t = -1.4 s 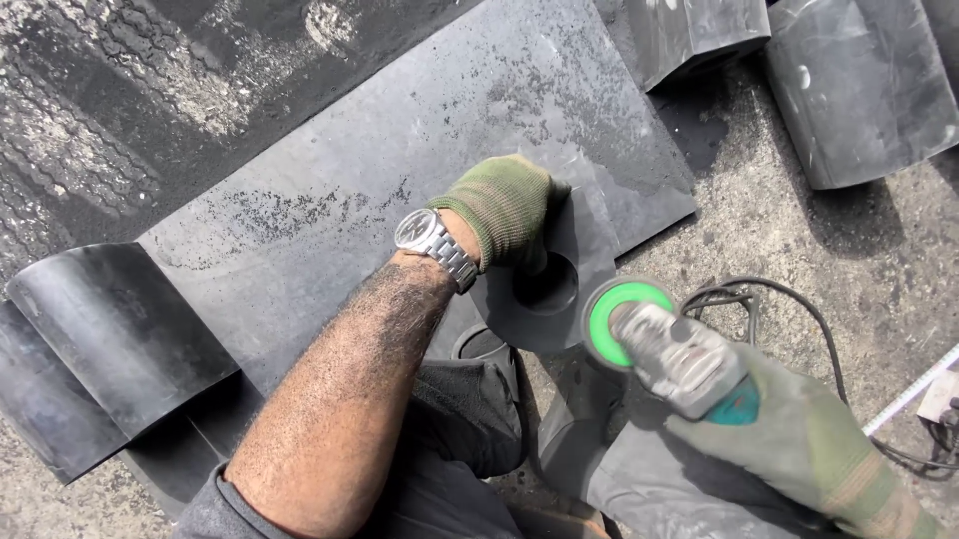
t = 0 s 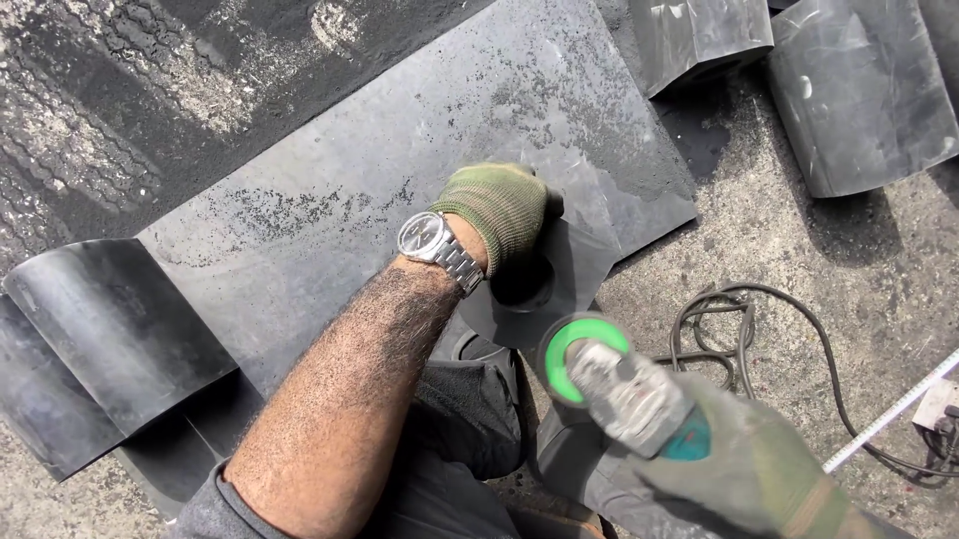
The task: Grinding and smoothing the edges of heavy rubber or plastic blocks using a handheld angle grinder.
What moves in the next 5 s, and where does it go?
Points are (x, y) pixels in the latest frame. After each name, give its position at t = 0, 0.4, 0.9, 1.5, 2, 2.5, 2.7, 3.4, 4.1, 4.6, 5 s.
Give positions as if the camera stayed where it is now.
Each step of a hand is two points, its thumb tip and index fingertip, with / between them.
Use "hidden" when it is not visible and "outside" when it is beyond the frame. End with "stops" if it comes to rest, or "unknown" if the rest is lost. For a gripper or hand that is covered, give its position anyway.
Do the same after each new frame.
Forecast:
teal angle grinder with green disc: (632, 400) (612, 419) (630, 417) (634, 373) (666, 328) (665, 312) (618, 369) (690, 331) (642, 404) (657, 341) (665, 323)
black D-shaped rubber block with hole: (530, 277) (532, 276) (537, 281) (533, 277) (533, 277) (537, 279) (537, 277) (535, 281) (531, 258) (537, 253) (539, 258)
left hand: (535, 222)/(554, 212) (534, 221)/(544, 215) (548, 210)/(544, 213) (544, 211)/(562, 207) (543, 215)/(569, 206) (500, 214)/(535, 184) (498, 222)/(532, 184) (494, 234)/(522, 189) (553, 199)/(591, 183) (505, 236)/(478, 209) (483, 231)/(484, 206)
right hand: (629, 469)/(660, 384) (627, 478)/(653, 392) (647, 475)/(674, 391) (631, 440)/(662, 370) (643, 405)/(682, 341) (638, 395)/(679, 341) (628, 424)/(656, 355) (675, 400)/(701, 346) (651, 474)/(673, 372) (646, 421)/(675, 346) (651, 397)/(688, 343)

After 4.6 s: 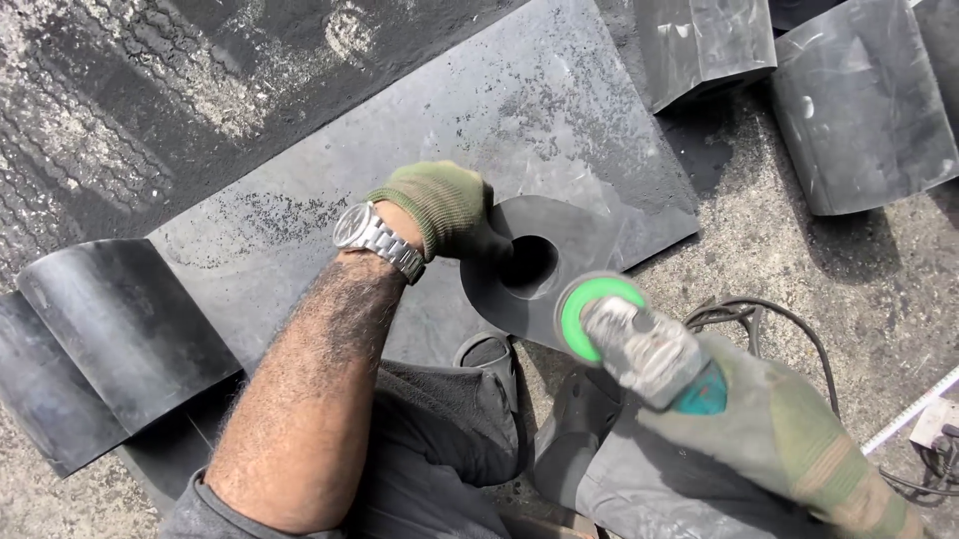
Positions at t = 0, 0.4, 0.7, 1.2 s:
teal angle grinder with green disc: (650, 355) (658, 337) (618, 361) (750, 290)
left hand: (502, 249)/(476, 223) (481, 244)/(482, 220) (480, 258)/(484, 217) (502, 209)/(502, 189)
right hand: (637, 435)/(668, 361) (643, 411)/(682, 358) (632, 416)/(654, 345) (722, 359)/(743, 321)

